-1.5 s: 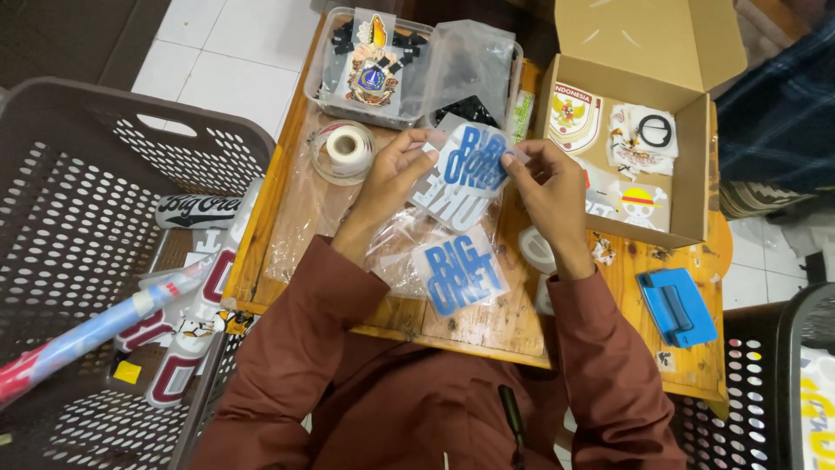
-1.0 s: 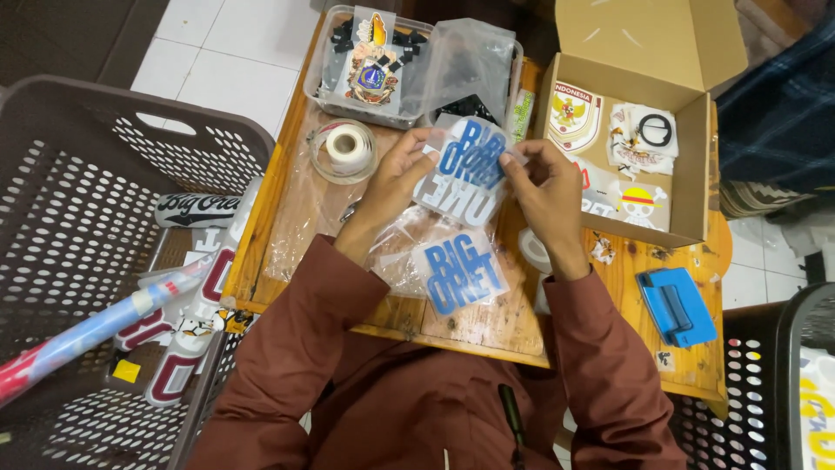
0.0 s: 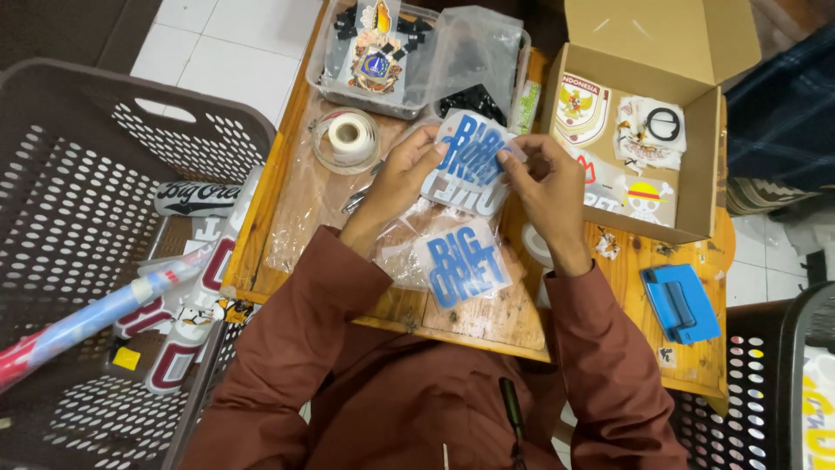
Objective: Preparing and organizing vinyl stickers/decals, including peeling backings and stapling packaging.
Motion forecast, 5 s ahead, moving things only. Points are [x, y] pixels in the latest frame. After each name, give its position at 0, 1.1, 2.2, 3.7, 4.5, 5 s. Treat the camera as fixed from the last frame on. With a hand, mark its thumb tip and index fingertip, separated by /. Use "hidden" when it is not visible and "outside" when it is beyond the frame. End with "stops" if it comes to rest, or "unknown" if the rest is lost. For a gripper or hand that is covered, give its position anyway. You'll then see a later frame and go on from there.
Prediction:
stack of blue and white BIG ORET stickers: [470, 163] [474, 180] [478, 183] stops
left hand: [444, 147]/[456, 139] [457, 159]/[475, 152] [462, 161]/[481, 157] [453, 158]/[468, 182] [455, 161]/[475, 170] [458, 160]/[472, 176]
right hand: [503, 155]/[513, 145] [491, 157]/[502, 143] [492, 155]/[504, 142] [484, 162]/[500, 137] stops

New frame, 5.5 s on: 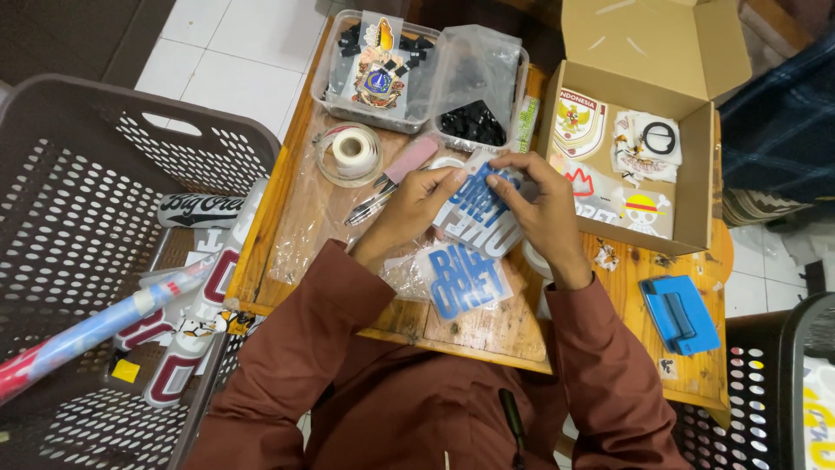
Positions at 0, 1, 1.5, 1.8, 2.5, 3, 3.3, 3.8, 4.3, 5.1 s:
stack of blue and white BIG ORET stickers: [480, 206] [481, 209] [464, 173] [469, 177] [479, 221] [487, 224] [490, 224] [490, 224] [489, 224] [484, 227]
single blue BIG ORET sticker: [465, 279] [465, 279] [465, 279] [454, 287] [489, 208] [494, 215] [495, 214] [495, 214] [494, 214] [489, 217]
left hand: [462, 173]/[473, 197] [469, 178]/[479, 183] [434, 149]/[447, 155] [439, 152]/[451, 157] [467, 185]/[480, 191] [475, 187]/[485, 188] [472, 187]/[480, 176] [473, 189]/[481, 179] [474, 190]/[480, 180] [472, 194]/[475, 184]
right hand: [488, 180]/[493, 161] [487, 179]/[491, 165] [479, 245]/[478, 231] [450, 291]/[444, 261] [495, 195]/[509, 184] [491, 195]/[506, 188] [495, 191]/[509, 186] [496, 190]/[516, 175] [495, 189]/[515, 172] [488, 192]/[498, 176]

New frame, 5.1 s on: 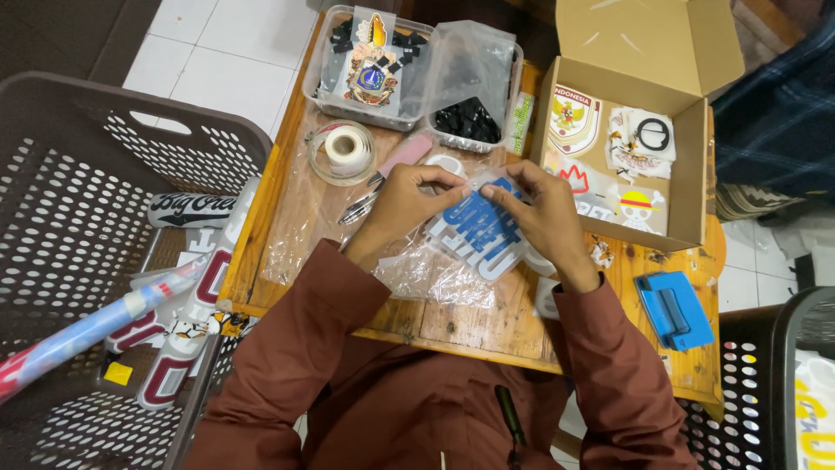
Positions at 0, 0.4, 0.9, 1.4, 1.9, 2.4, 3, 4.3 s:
stack of blue and white BIG ORET stickers: [478, 227] [453, 237] [334, 270] [415, 274] [449, 274] [457, 269] [451, 270] [436, 272]
single blue BIG ORET sticker: [483, 217] [462, 227] [331, 260] [419, 264] [450, 264] [458, 260] [452, 260] [429, 258]
left hand: [465, 194]/[468, 184] [435, 207]/[436, 194] [292, 243]/[286, 238] [395, 254]/[392, 244] [415, 244]/[416, 241] [422, 242]/[421, 238] [419, 243]/[419, 239] [412, 242]/[409, 242]
right hand: [481, 191]/[491, 175] [494, 198]/[491, 180] [510, 176]/[508, 170] [451, 233]/[440, 216] [456, 244]/[454, 224] [611, 265]/[602, 253] [593, 257]/[592, 243] [439, 257]/[433, 257]

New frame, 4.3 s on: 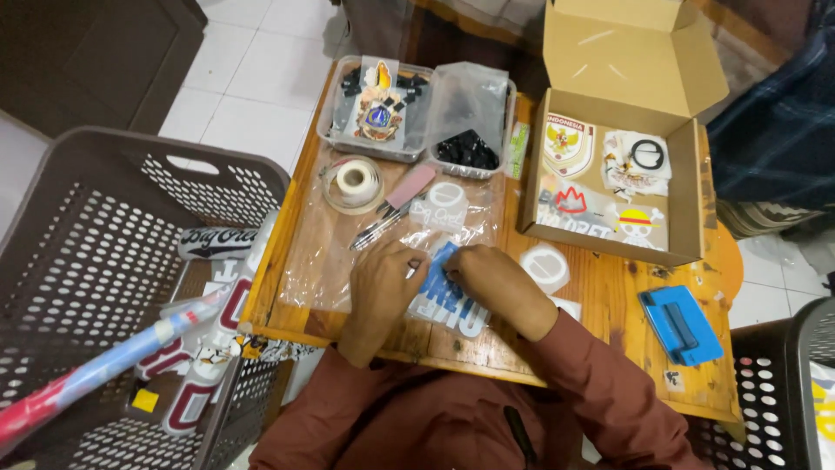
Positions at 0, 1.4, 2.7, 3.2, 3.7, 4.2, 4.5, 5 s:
left hand: [427, 262]/[424, 261] [434, 277]/[433, 283] [438, 254]/[449, 233] [436, 255]/[440, 249] [434, 255]/[436, 262] [441, 252]/[428, 277] [440, 254]/[441, 268] [440, 260]/[447, 257]
right hand: [453, 276]/[447, 276] [451, 272]/[445, 268] [455, 252]/[449, 241] [452, 261]/[449, 245] [446, 270]/[445, 255] [447, 264]/[442, 265] stops

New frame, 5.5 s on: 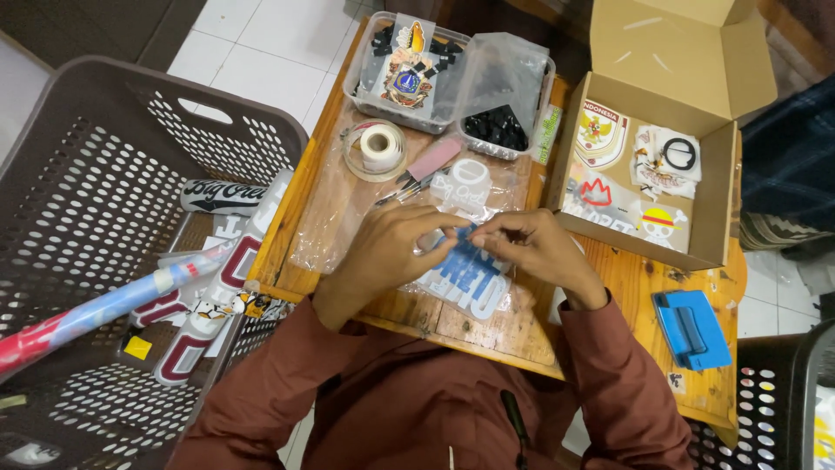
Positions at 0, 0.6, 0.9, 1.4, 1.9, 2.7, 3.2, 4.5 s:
left hand: [456, 241]/[464, 229] [471, 243]/[475, 239] [467, 230]/[464, 235] [473, 228]/[458, 245] [465, 233]/[455, 239] [463, 234]/[457, 243] [450, 238]/[449, 238] [450, 247]/[435, 234]
right hand: [475, 243]/[466, 238] [474, 252]/[478, 233] [477, 243]/[475, 228] [477, 240]/[471, 237] [477, 241]/[476, 242] [478, 243]/[474, 246] [480, 245]/[478, 243] [464, 252]/[473, 253]

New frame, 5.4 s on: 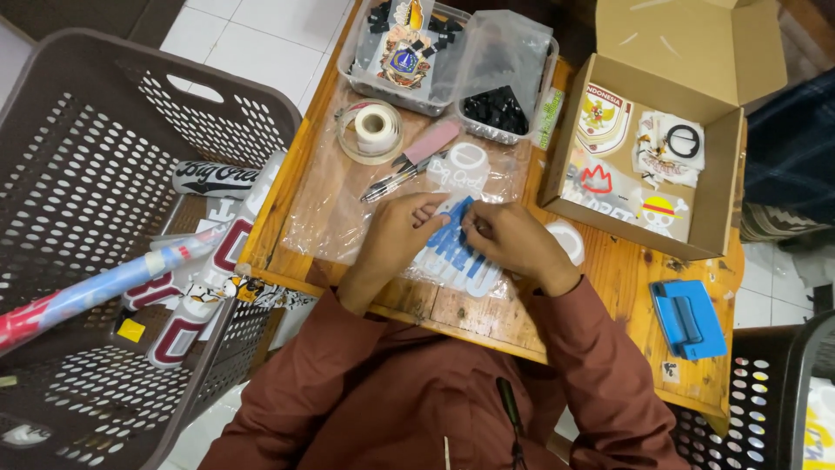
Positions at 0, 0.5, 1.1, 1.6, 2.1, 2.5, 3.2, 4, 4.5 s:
stack of blue and white BIG ORET stickers: [459, 247] [458, 241] [460, 237] [462, 244] [461, 240] [457, 240] [452, 239] [453, 238] [450, 230]
left hand: [445, 222]/[449, 199] [445, 213]/[447, 192] [444, 210]/[443, 187] [450, 215]/[453, 191] [445, 206]/[446, 194] [446, 205]/[444, 184] [445, 204]/[444, 186] [441, 201]/[441, 183] [436, 199]/[432, 178]
right hand: [462, 230]/[471, 231] [470, 213]/[470, 208] [469, 207]/[464, 201] [470, 210]/[464, 206] [469, 204]/[467, 200] [468, 200]/[466, 195] [467, 198]/[463, 194] [467, 200]/[469, 198] [481, 196]/[482, 192]

